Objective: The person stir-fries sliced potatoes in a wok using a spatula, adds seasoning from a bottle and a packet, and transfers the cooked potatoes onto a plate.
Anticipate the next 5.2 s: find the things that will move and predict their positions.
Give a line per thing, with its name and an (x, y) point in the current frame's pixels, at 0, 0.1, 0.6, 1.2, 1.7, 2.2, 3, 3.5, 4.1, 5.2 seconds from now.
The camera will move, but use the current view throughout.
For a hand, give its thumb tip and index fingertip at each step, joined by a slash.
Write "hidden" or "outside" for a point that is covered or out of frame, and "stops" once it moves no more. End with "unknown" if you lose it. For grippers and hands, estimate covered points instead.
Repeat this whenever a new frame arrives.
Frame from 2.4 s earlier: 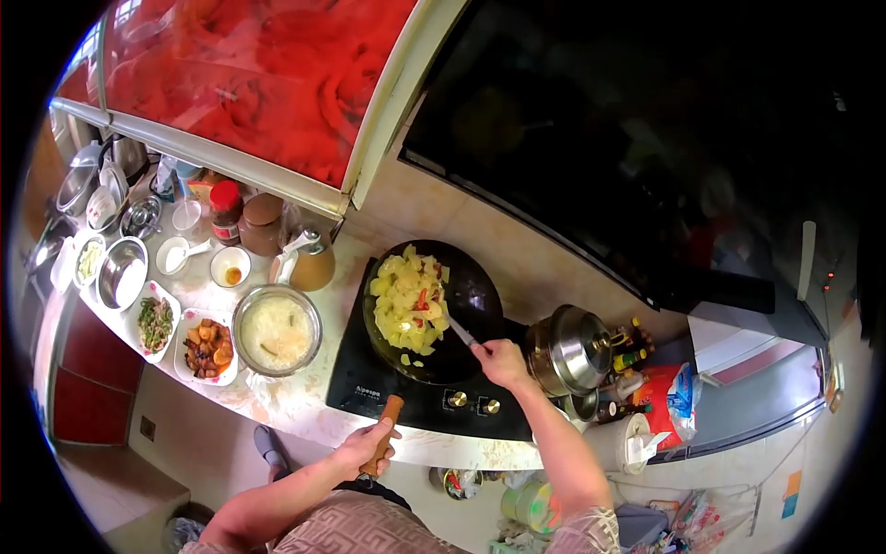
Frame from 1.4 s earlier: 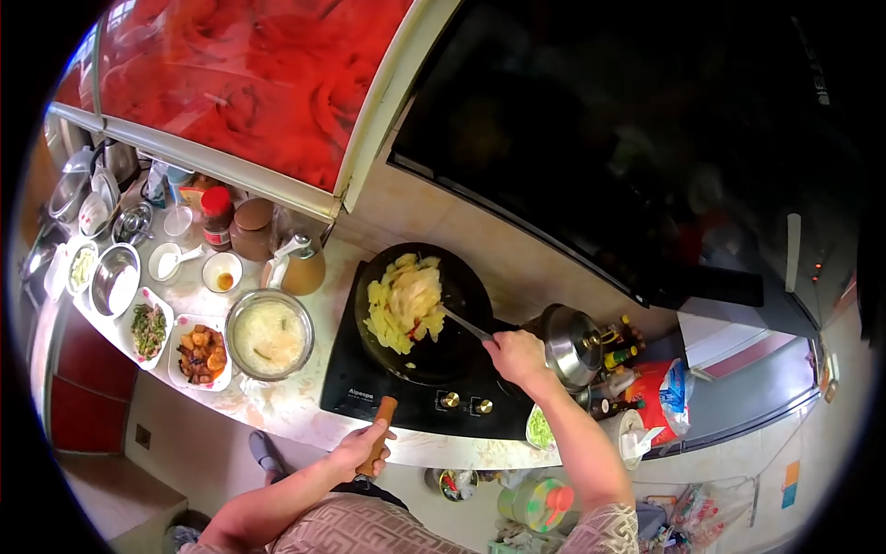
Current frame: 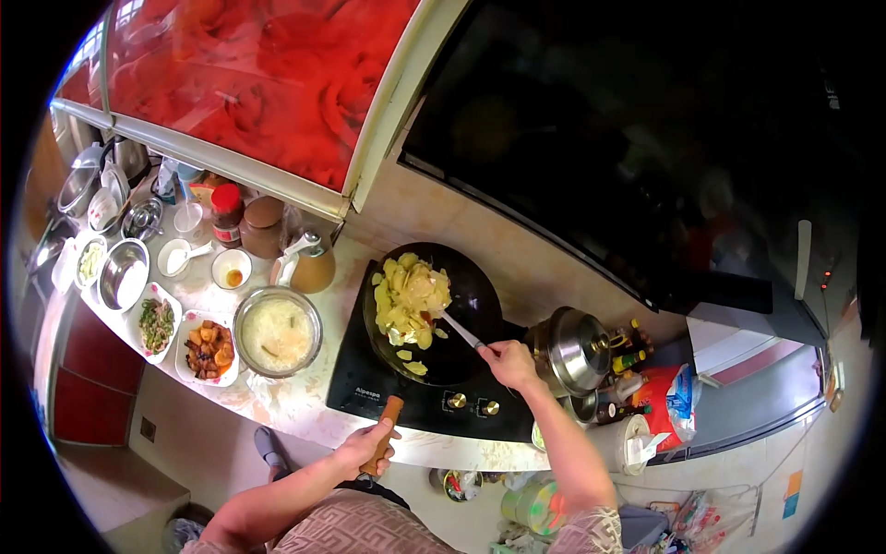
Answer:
metal spatula with long handle: (454, 324) (459, 321) (449, 357) (491, 343) (489, 331) (453, 320) (445, 339) (440, 341) (448, 347) (462, 362)
sliced potatoes: (410, 303) (412, 308) (409, 315) (412, 313) (405, 317) (411, 302) (406, 297) (414, 312) (424, 313) (428, 318)
right hand: (482, 348)/(490, 357) (491, 353)/(502, 356) (480, 359)/(497, 377) (523, 353)/(535, 355) (524, 352)/(538, 354) (479, 341)/(486, 347) (470, 353)/(470, 367) (477, 381)/(474, 368) (487, 392)/(485, 374) (493, 408)/(493, 386)

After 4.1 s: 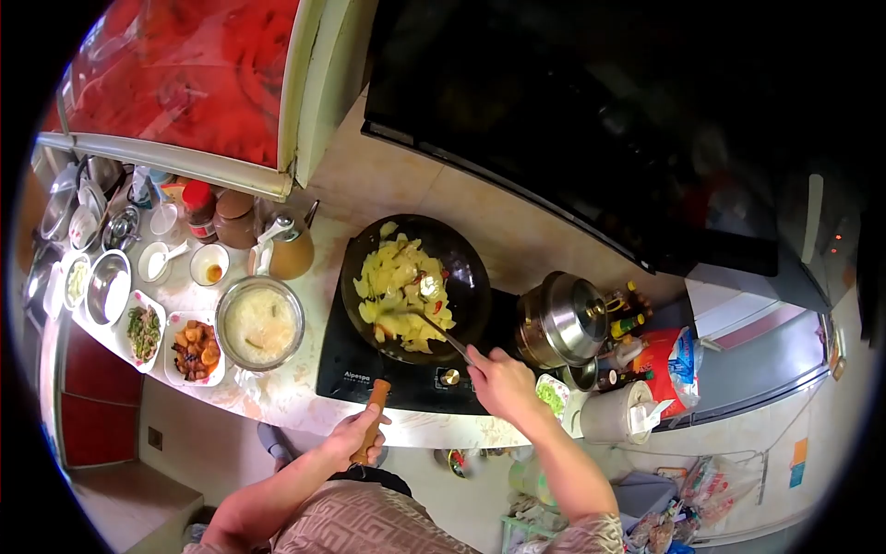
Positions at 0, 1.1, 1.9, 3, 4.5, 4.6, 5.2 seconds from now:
metal spatula with long handle: (431, 324) (446, 339) (453, 300) (439, 292) (442, 280) (439, 277) (420, 251)
sliced potatoes: (401, 289) (405, 294) (398, 282) (382, 288) (391, 284) (390, 285) (390, 295)
right hand: (475, 370)/(472, 350) (482, 387)/(480, 363) (476, 316)/(487, 334) (483, 325)/(495, 319) (470, 303)/(483, 309) (470, 303)/(484, 306) (466, 270)/(467, 258)

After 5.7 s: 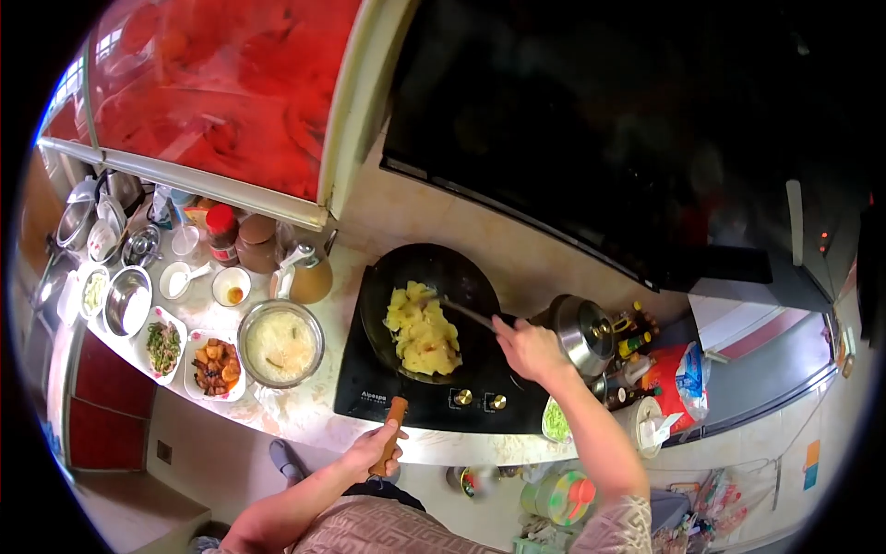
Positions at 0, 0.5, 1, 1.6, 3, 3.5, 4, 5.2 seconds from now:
metal spatula with long handle: (461, 309) (464, 347) (445, 342) (452, 343) (449, 316) (455, 353) (452, 318) (490, 325)
sliced potatoes: (422, 331) (423, 328) (418, 304) (419, 303) (411, 303) (406, 322) (410, 311) (409, 309)
right hand: (505, 340)/(498, 319) (524, 377)/(512, 356) (466, 390)/(470, 369) (484, 385)/(486, 368) (470, 341)/(479, 351) (486, 365)/(496, 376) (491, 350)/(500, 350) (520, 347)/(529, 349)

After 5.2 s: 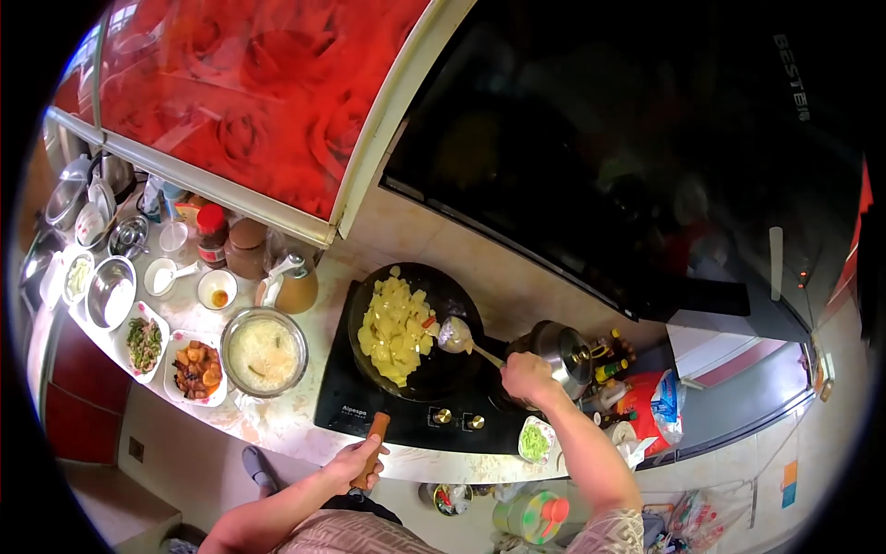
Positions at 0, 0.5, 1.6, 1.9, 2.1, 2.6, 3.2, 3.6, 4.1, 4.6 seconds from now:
metal spatula with long handle: (475, 348) (462, 345) (432, 371) (433, 374) (443, 362) (427, 341) (430, 353) (421, 348) (430, 344) (465, 310)
sliced potatoes: (396, 327) (386, 336) (399, 334) (399, 333) (398, 333) (398, 333) (404, 336) (408, 341) stops
right hand: (504, 370)/(512, 372) (498, 369)/(508, 368) (436, 421)/(448, 410) (435, 430)/(446, 423) (440, 430)/(446, 429) (438, 391)/(448, 374) (452, 403)/(456, 379) (439, 391)/(441, 369) (453, 392)/(453, 365) (484, 342)/(486, 350)

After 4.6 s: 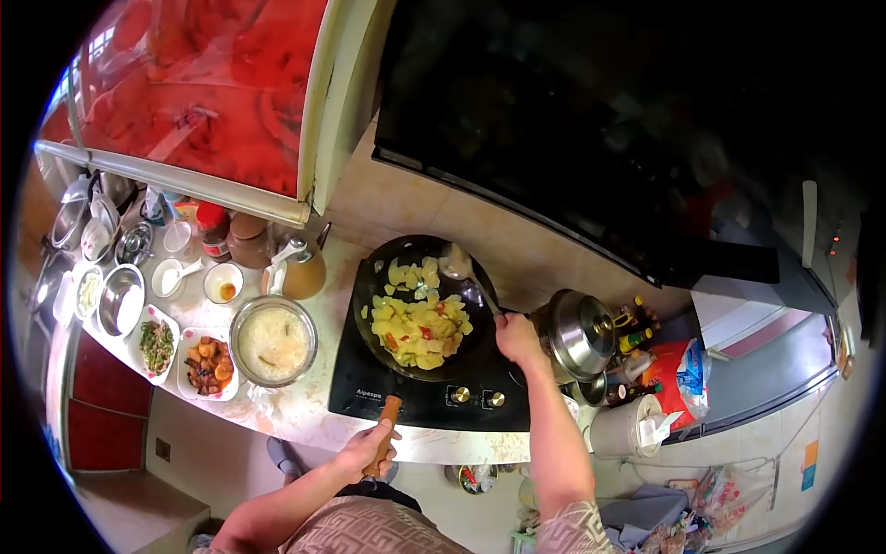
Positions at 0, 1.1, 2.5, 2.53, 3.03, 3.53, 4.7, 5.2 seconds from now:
metal spatula with long handle: (476, 283) (483, 344) (490, 306) (490, 304) (453, 305) (456, 345) (440, 373) (440, 373)
sliced potatoes: (419, 320) (421, 329) (415, 304) (415, 303) (406, 298) (404, 313) (398, 307) (398, 307)
left hand: (388, 422)/(397, 439) (388, 423)/(397, 440) (391, 423)/(402, 441) (392, 423)/(402, 441) (392, 424)/(401, 441) (392, 424)/(402, 441) (388, 478)/(389, 472) unknown
right hand: (497, 316)/(500, 324) (536, 381)/(535, 361) (523, 349)/(527, 347) (524, 343)/(528, 342) (477, 329)/(490, 334) (481, 355)/(495, 368) (597, 393)/(596, 394) unknown

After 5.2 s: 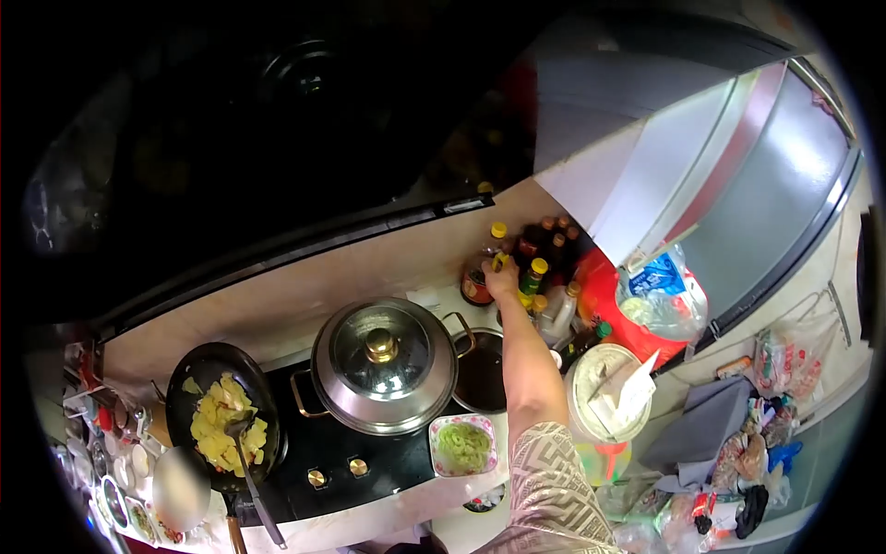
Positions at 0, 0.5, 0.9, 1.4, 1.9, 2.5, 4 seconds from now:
dark sauce bottle with yellow cap and red label: (473, 286) (491, 278) (503, 412) outside (183, 536) (184, 506) (193, 485)

